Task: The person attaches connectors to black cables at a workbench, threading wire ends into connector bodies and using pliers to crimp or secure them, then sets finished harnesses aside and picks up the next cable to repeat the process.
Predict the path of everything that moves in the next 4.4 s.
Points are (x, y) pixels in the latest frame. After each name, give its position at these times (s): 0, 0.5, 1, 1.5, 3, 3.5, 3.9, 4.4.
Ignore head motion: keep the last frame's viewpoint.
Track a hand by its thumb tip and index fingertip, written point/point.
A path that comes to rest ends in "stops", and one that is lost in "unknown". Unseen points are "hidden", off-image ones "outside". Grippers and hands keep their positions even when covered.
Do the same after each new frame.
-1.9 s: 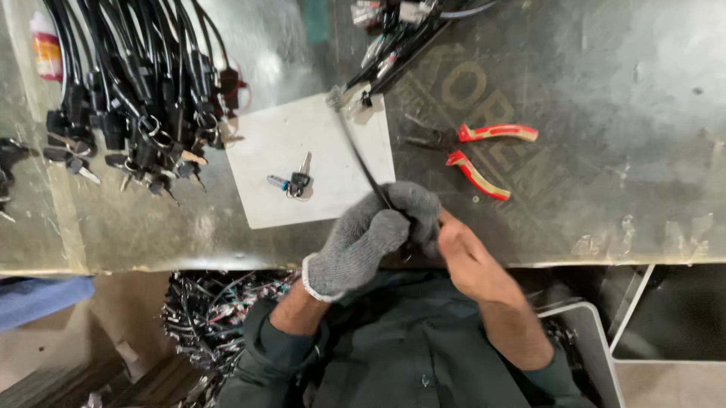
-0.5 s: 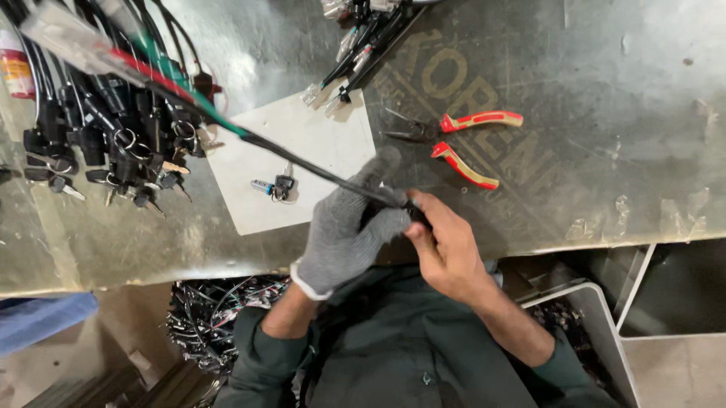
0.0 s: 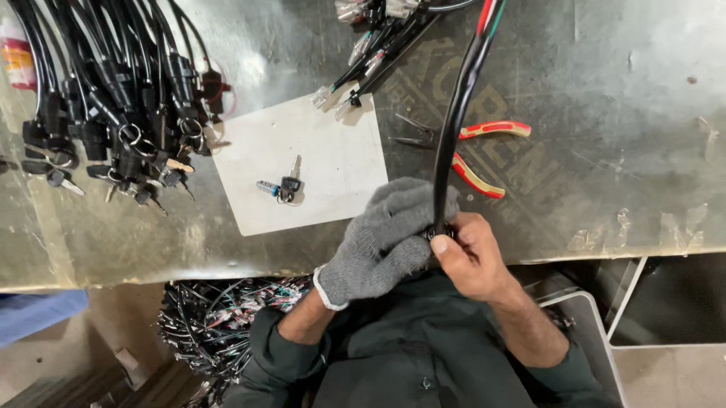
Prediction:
red and yellow pliers: (457, 147) (457, 147) (457, 147) (457, 147) (460, 221) (437, 228) (436, 230) (449, 244)
black ignition switch cable: (454, 119) (366, 207) (445, 107) (501, 231) (532, 148) (540, 181) (502, 135) (523, 156)
left hand: (429, 253)/(443, 209) (422, 294)/(429, 271) (422, 228)/(422, 174) (428, 258)/(420, 207) (392, 242)/(403, 199) (394, 273)/(396, 202) (420, 264)/(390, 201) (413, 258)/(394, 201)
right hand: (439, 240)/(418, 221) (427, 291)/(400, 268) (431, 245)/(436, 221) (447, 229)/(431, 196) (432, 219)/(430, 199) (432, 224)/(436, 212) (416, 240)/(421, 209) (435, 238)/(441, 222)

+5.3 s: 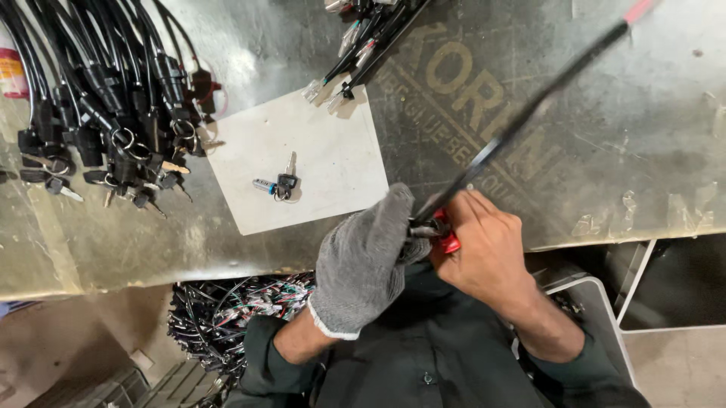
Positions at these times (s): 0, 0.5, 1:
red and yellow pliers: (445, 232) (455, 236) (444, 214)
black ignition switch cable: (510, 130) (535, 193) (496, 137)
left hand: (397, 247)/(394, 195) (432, 290)/(427, 211) (402, 243)/(385, 180)
right hand: (434, 242)/(437, 213) (409, 217)/(444, 209) (431, 209)/(449, 193)

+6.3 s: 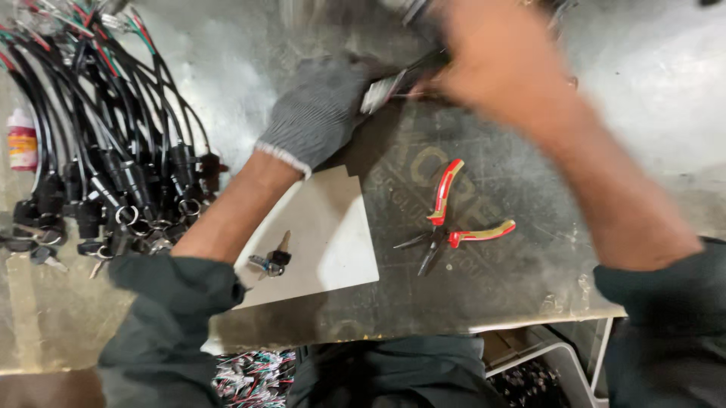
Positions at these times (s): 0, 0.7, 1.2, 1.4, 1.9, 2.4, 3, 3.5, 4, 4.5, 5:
black ignition switch cable: hidden hidden (597, 52) (604, 44) (665, 59) (619, 208) (501, 244) (378, 307) (531, 401) (402, 223) (307, 286)
bunch of black switch cables: (425, 62) (441, 80) (454, 78) (457, 73) (442, 78) (443, 115) (457, 133) stops
left hand: (371, 105)/(384, 70) (413, 158)/(409, 93) (455, 171)/(438, 56) (437, 118)/(441, 72) (408, 128)/(405, 31) (368, 115)/(410, 85) (383, 304)/(393, 304) (304, 278)/(335, 284) outside/(498, 401) (383, 300)/(409, 283) (387, 308)/(383, 276)
right hand: (411, 98)/(442, 18) (451, 115)/(459, 88) outside/(609, 2) outside (712, 52)/(679, 64) (642, 239)/(602, 214) (466, 333)/(440, 318) (387, 315)/(389, 303) outside/(570, 407) (441, 254)/(404, 228) (407, 300)/(408, 262)

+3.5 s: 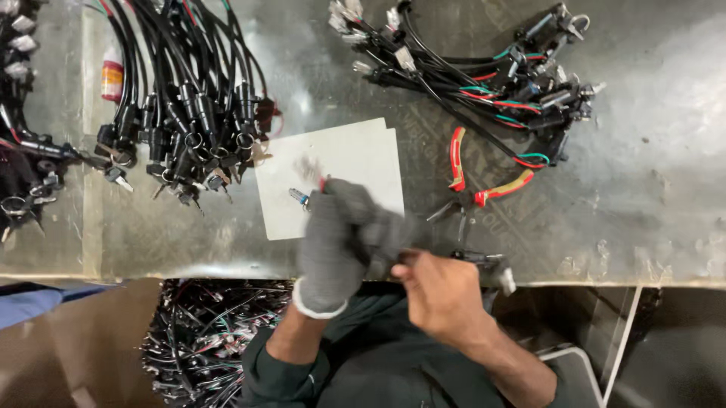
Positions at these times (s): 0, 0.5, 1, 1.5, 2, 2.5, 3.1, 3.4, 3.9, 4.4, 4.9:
red and yellow pliers: (471, 189) (471, 189) (471, 189) (471, 189) (471, 189) (471, 189) (471, 189) (471, 189) (470, 193) (499, 185) (434, 233)
black ignition switch cable: (403, 249) (543, 328) (434, 170) (337, 229) (328, 208) (347, 178) (346, 256) (384, 170) (370, 133) (449, 156) (480, 175)
left hand: (341, 208)/(368, 217) (502, 357)/(510, 343) (410, 233)/(435, 225) (411, 251)/(410, 221) (423, 246)/(399, 183) (425, 255)/(402, 196) (414, 289)/(424, 265) (417, 248)/(427, 238) (376, 219)/(389, 199) (382, 239)/(404, 218) (378, 279)/(377, 240)
right hand: (409, 265)/(412, 253) (613, 337)/(581, 318) (467, 199)/(433, 181) (428, 258)/(432, 221) (435, 251)/(432, 219) (432, 243)/(422, 234) (421, 284)/(405, 270) (416, 269)/(401, 254) (459, 237)/(438, 180) (445, 214)/(463, 191) (402, 229)/(433, 218)

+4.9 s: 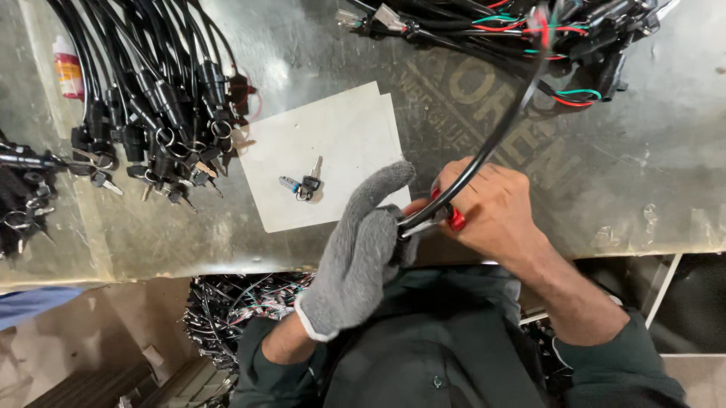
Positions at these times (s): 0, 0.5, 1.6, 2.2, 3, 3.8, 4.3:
red and yellow pliers: (445, 211) (437, 215) hidden (444, 217) (460, 172) stops
black ignition switch cable: (497, 136) (471, 126) (525, 173) (483, 129) hidden hidden hidden
black ignition switch cable: (516, 70) (516, 70) (516, 70) (516, 70) (490, 85) (413, 349) (414, 214)
left hand: (388, 260)/(381, 224) (422, 254)/(395, 186) (428, 287)/(439, 215) (408, 248)/(398, 177) (423, 215)/(412, 162) (450, 209)/(466, 185) (336, 179)/(387, 154)
right hand: (410, 206)/(443, 192) (430, 219)/(426, 193) (409, 224)/(440, 214) (427, 213)/(446, 194) (502, 95)/(517, 83) (406, 355)/(400, 320) (419, 230)/(429, 224)

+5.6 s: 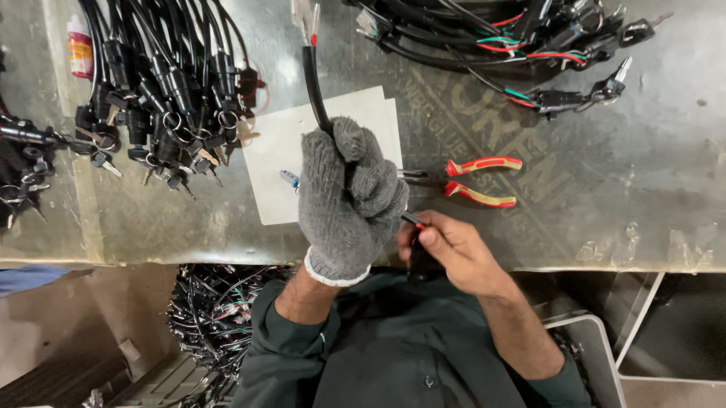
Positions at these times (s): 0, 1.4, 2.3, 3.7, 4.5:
black ignition switch cable: (357, 170) (476, 220) (368, 155) (354, 220) (363, 203)
left hand: (321, 147)/(354, 163) (457, 239)/(455, 213) (411, 179)/(418, 152) (411, 245)/(412, 229) (435, 243)/(442, 185)
right hand: (431, 238)/(406, 226) (587, 153)/(576, 167) (427, 226)/(445, 196) (451, 239)/(453, 209) (446, 240)/(452, 213)

